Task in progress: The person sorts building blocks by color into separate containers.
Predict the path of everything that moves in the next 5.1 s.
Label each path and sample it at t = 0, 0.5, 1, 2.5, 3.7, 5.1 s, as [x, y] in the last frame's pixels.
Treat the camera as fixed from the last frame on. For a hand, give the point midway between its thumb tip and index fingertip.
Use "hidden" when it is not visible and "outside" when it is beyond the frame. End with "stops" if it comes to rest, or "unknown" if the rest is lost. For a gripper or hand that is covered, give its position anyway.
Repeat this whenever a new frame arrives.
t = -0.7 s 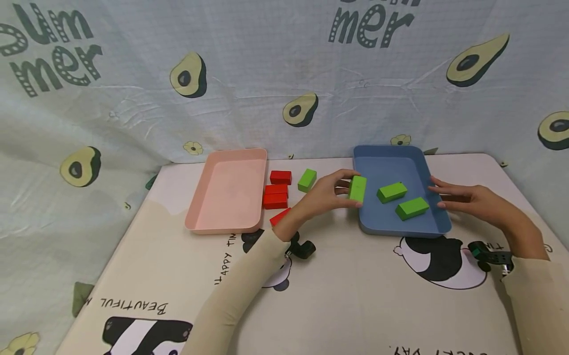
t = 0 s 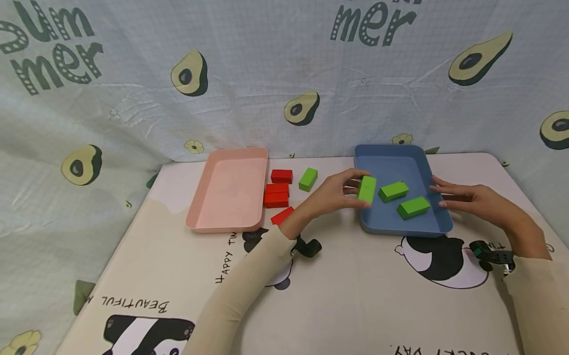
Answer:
green building block: [367, 190] [369, 191] [373, 191] [386, 193] stops
left hand: [366, 191] [369, 193] [373, 193] [386, 196] stops

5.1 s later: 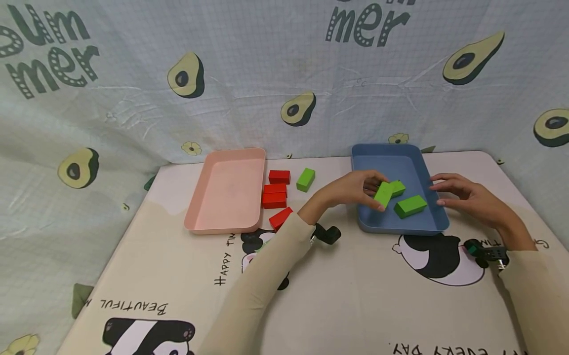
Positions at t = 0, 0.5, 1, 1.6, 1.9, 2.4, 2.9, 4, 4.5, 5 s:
green building block: [383, 195] [387, 199] [388, 204] [390, 201] [388, 198] [380, 191] [379, 173] stops
left hand: [383, 196] [386, 202] [385, 205] [388, 201] [388, 198] [380, 192] [380, 174] [371, 161] [327, 164] [309, 174]

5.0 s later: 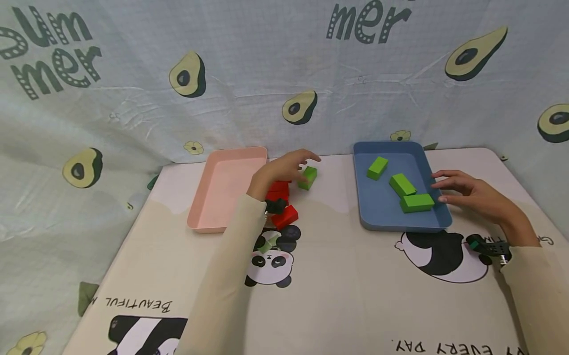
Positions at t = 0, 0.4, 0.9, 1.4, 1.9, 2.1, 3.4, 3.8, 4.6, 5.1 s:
green building block: [308, 177] [308, 177] [308, 178] [309, 178] [310, 178] [309, 173] [323, 166] [332, 168] [341, 172] [350, 176]
left hand: [311, 172] [306, 178] [307, 178] [307, 178] [309, 178] [309, 175] [325, 167] [334, 169] [343, 173] [350, 177]

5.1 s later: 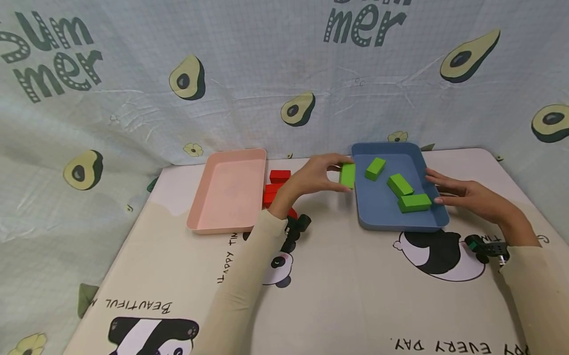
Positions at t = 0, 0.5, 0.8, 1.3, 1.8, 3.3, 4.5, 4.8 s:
green building block: [348, 176] [355, 177] [358, 178] [362, 179] [365, 181] [377, 182] [385, 184] [387, 184]
left hand: [348, 178] [356, 179] [358, 180] [363, 181] [365, 182] [377, 184] [385, 186] [388, 186]

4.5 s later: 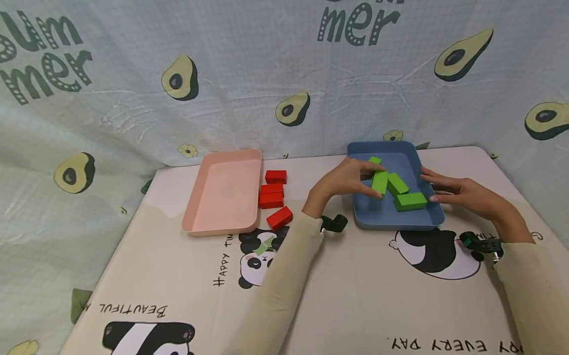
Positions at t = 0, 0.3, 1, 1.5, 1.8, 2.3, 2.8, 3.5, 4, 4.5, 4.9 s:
green building block: [380, 183] [382, 184] [384, 185] [386, 188] [387, 188] [388, 188] [378, 200] stops
left hand: [380, 185] [383, 186] [384, 187] [386, 188] [387, 188] [389, 188] [386, 185] [380, 183] [356, 183] [308, 196] [284, 199]

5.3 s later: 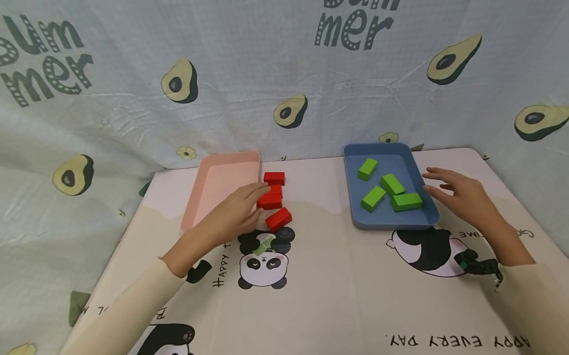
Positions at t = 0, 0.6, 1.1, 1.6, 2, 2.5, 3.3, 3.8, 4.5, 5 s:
left hand: [262, 200] [218, 197] [195, 193] [183, 191] [182, 192] [187, 195] [190, 201] stops
right hand: [421, 183] [401, 187] [379, 196] [359, 199] [340, 199] [322, 204] [287, 217] [276, 220] stops

